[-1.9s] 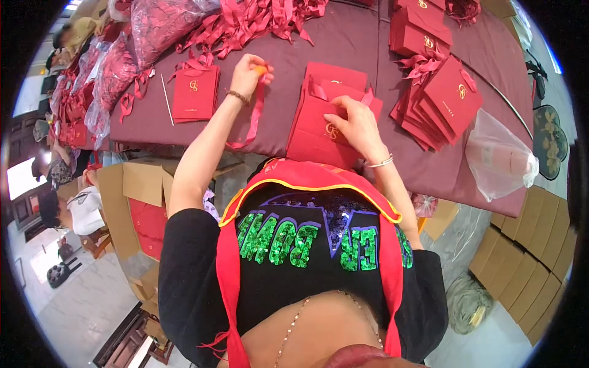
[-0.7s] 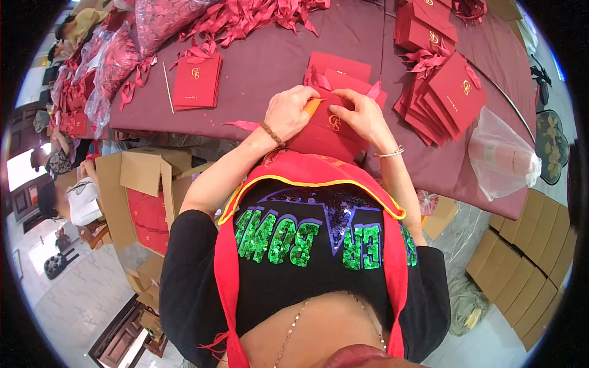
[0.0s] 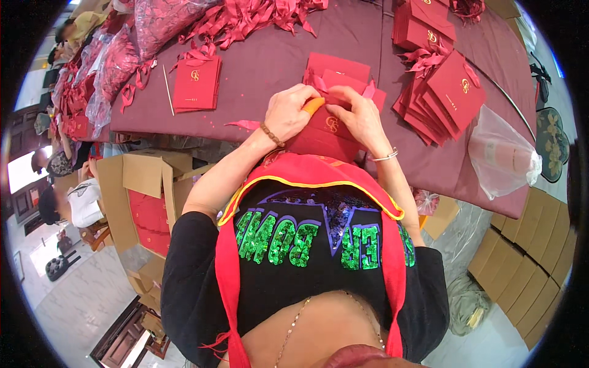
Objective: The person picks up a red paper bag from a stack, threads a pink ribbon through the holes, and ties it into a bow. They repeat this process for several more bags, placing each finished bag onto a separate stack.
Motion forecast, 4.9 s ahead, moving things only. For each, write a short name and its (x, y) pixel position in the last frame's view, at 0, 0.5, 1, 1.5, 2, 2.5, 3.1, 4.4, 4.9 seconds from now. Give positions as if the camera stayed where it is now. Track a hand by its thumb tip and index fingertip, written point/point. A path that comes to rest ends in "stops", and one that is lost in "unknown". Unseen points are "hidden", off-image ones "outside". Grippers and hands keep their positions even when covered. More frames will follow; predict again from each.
pink ribbon: (255, 125) (256, 124) (259, 117) (256, 112) (276, 118) (290, 117) (279, 115) (321, 84) (286, 113)
left hand: (319, 102)/(317, 98) (317, 101)/(314, 99) (318, 104)/(315, 102) (320, 101)/(318, 96) (317, 106)/(310, 104) (295, 59)/(299, 56) (241, 131)/(245, 111) (320, 95)/(325, 88) (336, 116)/(330, 114)
right hand: (331, 107)/(333, 94) (333, 110)/(336, 95) (331, 111)/(333, 96) (331, 112)/(332, 99) (326, 116)/(325, 106) (331, 111)/(331, 97) (331, 108)/(333, 95) (359, 126)/(363, 114) (355, 114)/(355, 110)

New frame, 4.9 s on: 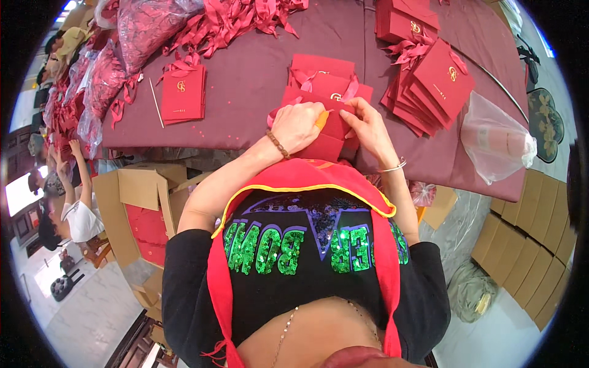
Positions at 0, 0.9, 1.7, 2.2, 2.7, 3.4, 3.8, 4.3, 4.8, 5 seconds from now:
red paper bag with gold logo: (318, 131) (315, 132) (314, 133) (308, 137) (306, 136) (303, 136) (295, 130) (274, 77) (171, 100) (174, 97)
pink ribbon: (273, 117) (268, 121) (264, 128) (289, 143) (289, 129) (289, 128) (304, 103) (289, 44) (166, 79) (170, 76)
left hand: (323, 115)/(317, 114) (320, 118)/(317, 114) (325, 116)/(317, 106) (323, 107)/(320, 110) (321, 71)/(321, 78) (328, 84)/(317, 88) (303, 30)/(305, 40) (238, 89)/(241, 67) (186, 106)/(185, 89) (192, 111)/(189, 88)
right hand: (343, 112)/(342, 108) (339, 116)/(337, 108) (338, 118)/(335, 110) (335, 122)/(333, 111) (334, 121)/(334, 112) (329, 122)/(331, 107) (325, 127)/(327, 99) (339, 95)/(349, 71) (339, 97)/(343, 82) (336, 99)/(342, 78)

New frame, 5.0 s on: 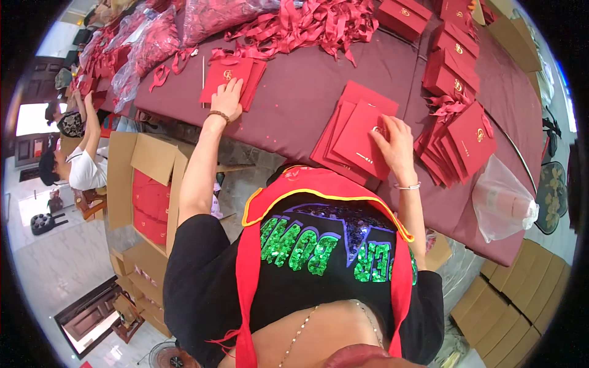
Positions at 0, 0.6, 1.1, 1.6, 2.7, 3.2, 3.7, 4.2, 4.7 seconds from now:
red paper bag with gold logo: (368, 140) (357, 150) (363, 148) (359, 156) (360, 158) (359, 161) (359, 161) stops
pink ribbon: hidden hidden (306, 76) (323, 98) (325, 97) (324, 96) (324, 90) (327, 131) (329, 133)
left hand: (236, 102)/(241, 80) (345, 66)/(350, 60) (305, 115)/(302, 111) (342, 133)/(344, 127) (344, 134)/(347, 129) (347, 132)/(348, 129) (348, 131)/(351, 122) (348, 128)/(346, 129) (350, 134)/(349, 136)
right hand: (375, 133)/(385, 116) (354, 147)/(371, 124) (359, 140)/(367, 127) (359, 138)/(365, 128) (361, 139)/(364, 127) (362, 139)/(364, 126) (359, 141)/(360, 129) (355, 144)/(355, 133) (353, 147)/(355, 136)

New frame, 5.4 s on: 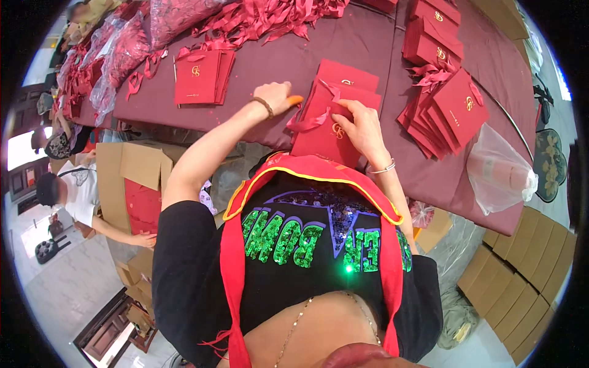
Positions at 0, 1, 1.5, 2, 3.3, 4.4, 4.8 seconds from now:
red paper bag with gold logo: (331, 138) (327, 135) (325, 133) (326, 132) (323, 131) (321, 132) (317, 133)
pink ribbon: (304, 125) (321, 99) (322, 96) (324, 95) (338, 149) (314, 145) (317, 133)
left hand: (301, 98)/(283, 95) (336, 99)/(330, 94) (341, 118)/(337, 115) (344, 118)/(343, 111) (345, 121)/(349, 110) (342, 113)/(335, 110) (344, 88)/(343, 92)
right hand: (336, 116)/(340, 103) (354, 125)/(361, 114) (349, 124)/(356, 113) (351, 123)/(357, 115) (355, 126)/(357, 120) (348, 128)/(349, 121) (347, 129)/(350, 123)

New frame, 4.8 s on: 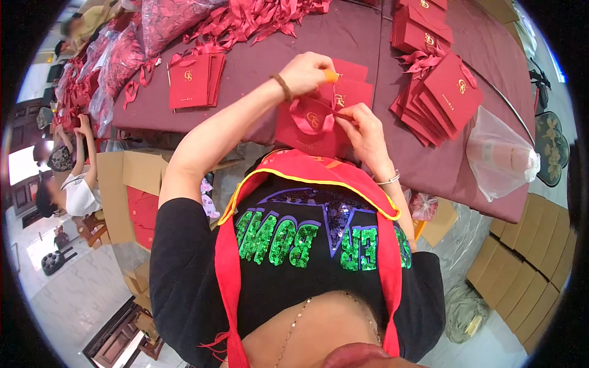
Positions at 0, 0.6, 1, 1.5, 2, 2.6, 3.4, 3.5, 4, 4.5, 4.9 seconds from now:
red paper bag with gold logo: (309, 127) (308, 126) (308, 104) (330, 108) (329, 130) (332, 128) (331, 133) stops
pink ribbon: (310, 127) (313, 108) (339, 88) (334, 67) (326, 84) (323, 79) (345, 86) stops
pink ribbon: hidden hidden hidden hidden hidden (272, 49) (264, 86) (264, 87) (261, 81) (264, 84) (264, 86)
left hand: (334, 81)/(333, 85) (333, 40)/(337, 45) (300, 36)/(305, 34) (319, 79)/(307, 62) (299, 66)/(292, 55) (289, 81)/(289, 79) (314, 104)/(312, 99) (318, 106)/(315, 101) (313, 102)/(311, 98) (315, 104)/(316, 102) (316, 103)/(317, 101)
right hand: (340, 121)/(342, 115) (337, 122)/(339, 116) (356, 109)/(358, 100) (390, 95)/(389, 89) (334, 107)/(334, 96) (338, 101)/(341, 91) (331, 110)/(334, 98) stops

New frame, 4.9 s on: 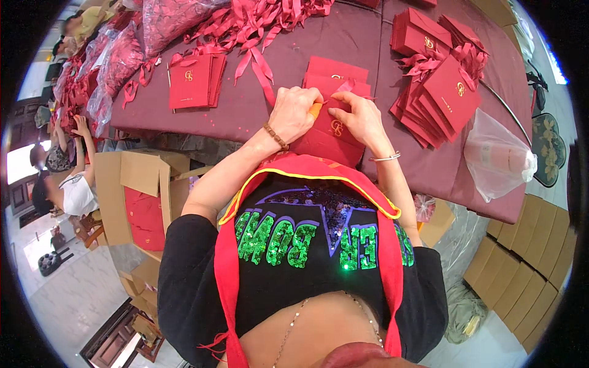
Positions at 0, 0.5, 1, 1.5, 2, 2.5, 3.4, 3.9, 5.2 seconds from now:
pink ribbon: (347, 86) (349, 87) (350, 88) (349, 87) (346, 87) (334, 88) (347, 88) (358, 86) (347, 89)
pink ribbon: (266, 86) (267, 86) (269, 86) (270, 86) (270, 83) (300, 110) (307, 111) (283, 109) (315, 104)
left hand: (317, 105)/(318, 102) (317, 105)/(323, 103) (323, 107)/(326, 105) (324, 106)/(325, 106) (328, 105)/(328, 94) (319, 102)/(309, 104) (294, 114)/(302, 91) (217, 107)/(220, 102) (323, 98)/(314, 99)
right hand: (332, 110)/(336, 97) (334, 110)/(337, 97) (336, 111)/(337, 98) (335, 111)/(336, 98) (334, 113)/(337, 98) (324, 120)/(328, 106) (331, 112)/(337, 98) (333, 109)/(340, 97) (355, 123)/(360, 110)

